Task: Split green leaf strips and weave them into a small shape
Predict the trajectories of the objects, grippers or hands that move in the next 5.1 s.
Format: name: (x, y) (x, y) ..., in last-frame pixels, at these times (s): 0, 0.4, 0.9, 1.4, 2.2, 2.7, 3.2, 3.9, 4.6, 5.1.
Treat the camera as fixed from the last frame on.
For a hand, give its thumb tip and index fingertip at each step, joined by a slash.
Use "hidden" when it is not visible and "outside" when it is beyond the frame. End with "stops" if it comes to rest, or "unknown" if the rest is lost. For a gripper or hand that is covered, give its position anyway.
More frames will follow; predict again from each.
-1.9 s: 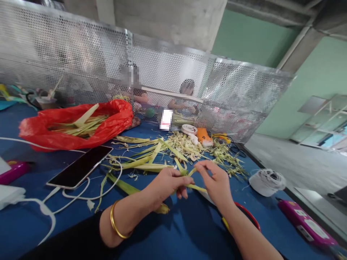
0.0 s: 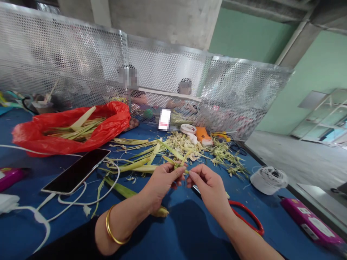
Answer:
small woven green leaf shape: (183, 170) (185, 176) (191, 186) (190, 187) (188, 184) (181, 162) (183, 166) (181, 170) (182, 171) (188, 181)
left hand: (187, 167)/(185, 171) (190, 180)/(184, 186) (200, 197)/(187, 206) (200, 193)/(188, 209) (194, 181)/(194, 191) (186, 164)/(188, 166) (189, 167)/(188, 163) (190, 170)/(183, 179) (184, 161)/(183, 176) (195, 183)/(191, 190)
right hand: (190, 171)/(191, 179) (194, 174)/(193, 168) (192, 175)/(194, 183) (188, 177)/(193, 184) (192, 169)/(195, 177) (191, 173)/(191, 178) (184, 180)/(188, 191) (188, 176)/(193, 189) (193, 167)/(190, 173) (193, 169)/(195, 179)

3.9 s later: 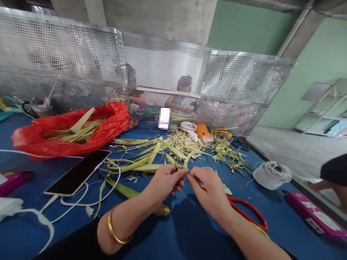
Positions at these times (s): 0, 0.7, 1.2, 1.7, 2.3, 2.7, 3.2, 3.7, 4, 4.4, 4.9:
small woven green leaf shape: (182, 168) (183, 169) (189, 179) (190, 179) (188, 179) (190, 179) (189, 182) (185, 173) (189, 178) (191, 180) (190, 182)
left hand: (191, 168)/(184, 177) (183, 159)/(184, 174) (196, 181)/(193, 188) (196, 185)/(179, 192) unknown
right hand: (189, 174)/(194, 187) (193, 165)/(191, 171) (193, 167)/(196, 177) (192, 171)/(195, 181) (190, 171)/(194, 181) (192, 174)/(198, 183) (191, 174)/(196, 184) (196, 161)/(194, 168) (194, 165)/(195, 172) (195, 165)/(195, 158) (189, 173)/(196, 186)

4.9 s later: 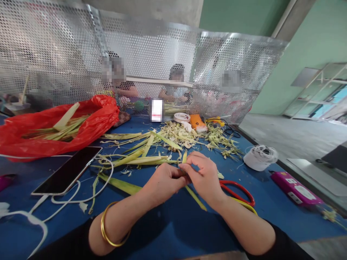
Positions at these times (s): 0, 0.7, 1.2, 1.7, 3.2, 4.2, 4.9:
small woven green leaf shape: (182, 170) (176, 158) (177, 165) (172, 150) (176, 157) (178, 160) (175, 157)
left hand: (191, 178)/(180, 190) (181, 159)/(178, 164) (180, 156)/(177, 169) (179, 154)/(180, 158) (180, 156)/(179, 161) (180, 156)/(183, 162) (174, 157)/(173, 156)
right hand: (181, 162)/(188, 174) (181, 165)/(188, 176) (187, 151)/(188, 163) (202, 146)/(198, 142) (187, 156)/(187, 161) (188, 150)/(185, 149) (181, 160)/(178, 161)

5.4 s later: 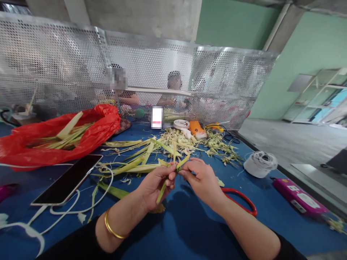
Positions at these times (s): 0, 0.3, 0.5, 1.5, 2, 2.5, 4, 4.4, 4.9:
small woven green leaf shape: (176, 167) (175, 166) (174, 170) (175, 168) (177, 167) (174, 168) (172, 169) (162, 157) (166, 159)
left hand: (175, 167)/(173, 169) (175, 161)/(178, 166) (178, 169)/(177, 167) (178, 168)/(179, 163) (180, 168)/(175, 165) (180, 167)/(173, 167) (177, 163)/(175, 172) (165, 155)/(166, 149) (168, 159)/(168, 155)
right hand: (181, 170)/(185, 180) (184, 167)/(181, 174) (184, 169)/(178, 174) (181, 168)/(178, 172) (181, 169)/(181, 177) (177, 167)/(180, 178) (175, 158)/(175, 163) (168, 162)/(169, 170) (163, 171)/(169, 182)

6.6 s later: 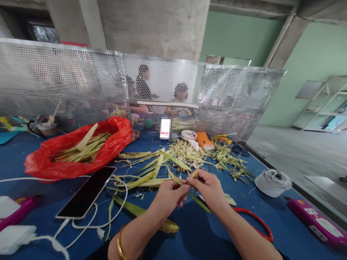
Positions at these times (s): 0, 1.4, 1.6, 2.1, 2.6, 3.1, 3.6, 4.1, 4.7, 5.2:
small woven green leaf shape: (187, 184) (182, 181) (181, 179) (178, 175) (185, 180) (183, 179) (179, 181) (185, 178) (184, 176) (182, 177)
left hand: (192, 184)/(192, 190) (185, 180)/(186, 182) (186, 176)/(187, 179) (182, 175)/(182, 176) (186, 180)/(188, 178) (187, 177)/(185, 175) (184, 178)/(184, 183) (188, 181)/(190, 183) (186, 176)/(183, 176) (184, 177)/(177, 175)
right hand: (188, 178)/(190, 184) (189, 183)/(186, 186) (188, 183)/(183, 185) (187, 190)/(177, 187) (190, 181)/(190, 185) (188, 180)/(189, 181) (187, 188)/(179, 189) (191, 177)/(193, 180) (191, 178)/(189, 181) (186, 183)/(185, 188)

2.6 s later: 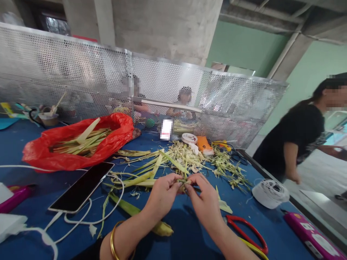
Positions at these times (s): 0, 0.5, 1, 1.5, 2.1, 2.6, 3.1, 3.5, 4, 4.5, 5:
left hand: (185, 182)/(186, 181) (186, 179)/(183, 177) (183, 181)/(182, 185) (187, 184)/(189, 185) (185, 179)/(182, 178) (183, 180)/(176, 176) (190, 186)/(186, 181) (191, 185)/(186, 180) (183, 177)/(178, 176) (187, 182)/(178, 181) (186, 184)/(179, 183)
right hand: (189, 184)/(188, 188) (186, 182)/(188, 183) (185, 190)/(177, 190) (189, 180)/(191, 183) (189, 181)/(188, 184) (185, 186)/(183, 191) (193, 178)/(192, 185) (194, 175)/(194, 182) (190, 179)/(187, 178) (189, 180)/(189, 185) (189, 182)/(188, 188)

